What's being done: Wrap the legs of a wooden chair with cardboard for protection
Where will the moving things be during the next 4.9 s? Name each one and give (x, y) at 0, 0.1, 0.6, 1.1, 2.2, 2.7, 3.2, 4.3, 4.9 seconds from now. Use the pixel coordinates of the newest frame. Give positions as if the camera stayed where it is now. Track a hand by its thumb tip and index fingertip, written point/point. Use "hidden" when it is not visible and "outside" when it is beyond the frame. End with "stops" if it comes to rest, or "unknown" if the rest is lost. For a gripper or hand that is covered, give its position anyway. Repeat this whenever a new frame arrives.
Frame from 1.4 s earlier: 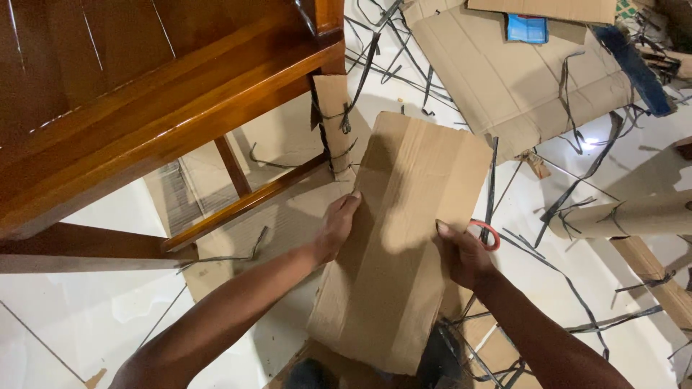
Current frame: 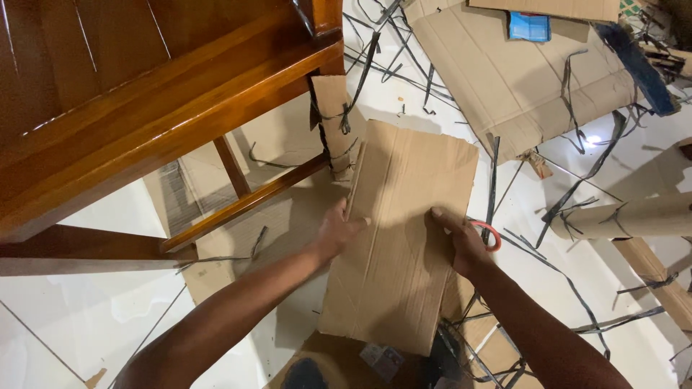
rectangular brown cardboard piece: (400, 236) (399, 236) (397, 212) (398, 186) (354, 231) (313, 230) (290, 240) (282, 238) (285, 238)
red-handled scissors: (479, 232) (479, 232) (462, 232) (456, 235) (501, 217) (437, 208) (402, 212) (422, 254) (397, 306)
left hand: (376, 221)/(363, 207) (374, 220)/(363, 212) (366, 209)/(359, 206) (363, 187)/(353, 176) (326, 187)/(328, 197) (282, 194)/(296, 179) (260, 201)/(267, 196) (312, 180)/(310, 178) (314, 179)/(308, 181)
right hand: (437, 216)/(438, 216) (448, 211)/(445, 218) (458, 242)/(459, 225) (450, 244)/(459, 231) (486, 208)/(483, 212) (418, 216)/(421, 198) (383, 220)/(388, 203) (412, 260)/(412, 238) (397, 301)/(381, 302)

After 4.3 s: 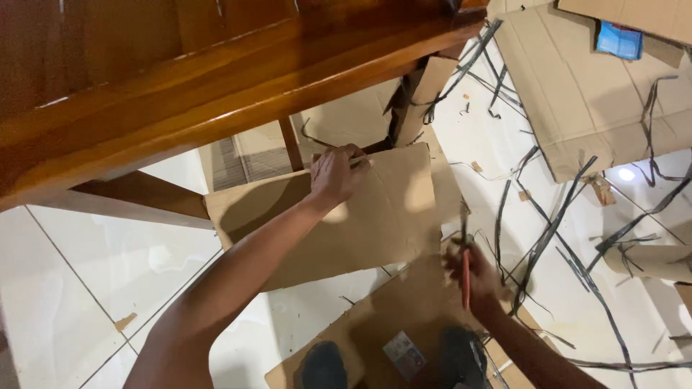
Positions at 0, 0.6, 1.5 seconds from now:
rectangular brown cardboard piece: (327, 216) (328, 217) (348, 243)
red-handled scissors: (465, 257) (422, 304) (444, 299)
left hand: (367, 163)/(364, 160) (369, 162)/(360, 164) (367, 181)/(362, 185)
right hand: (451, 261)/(454, 239) (423, 299)/(405, 297) (437, 301)/(426, 288)

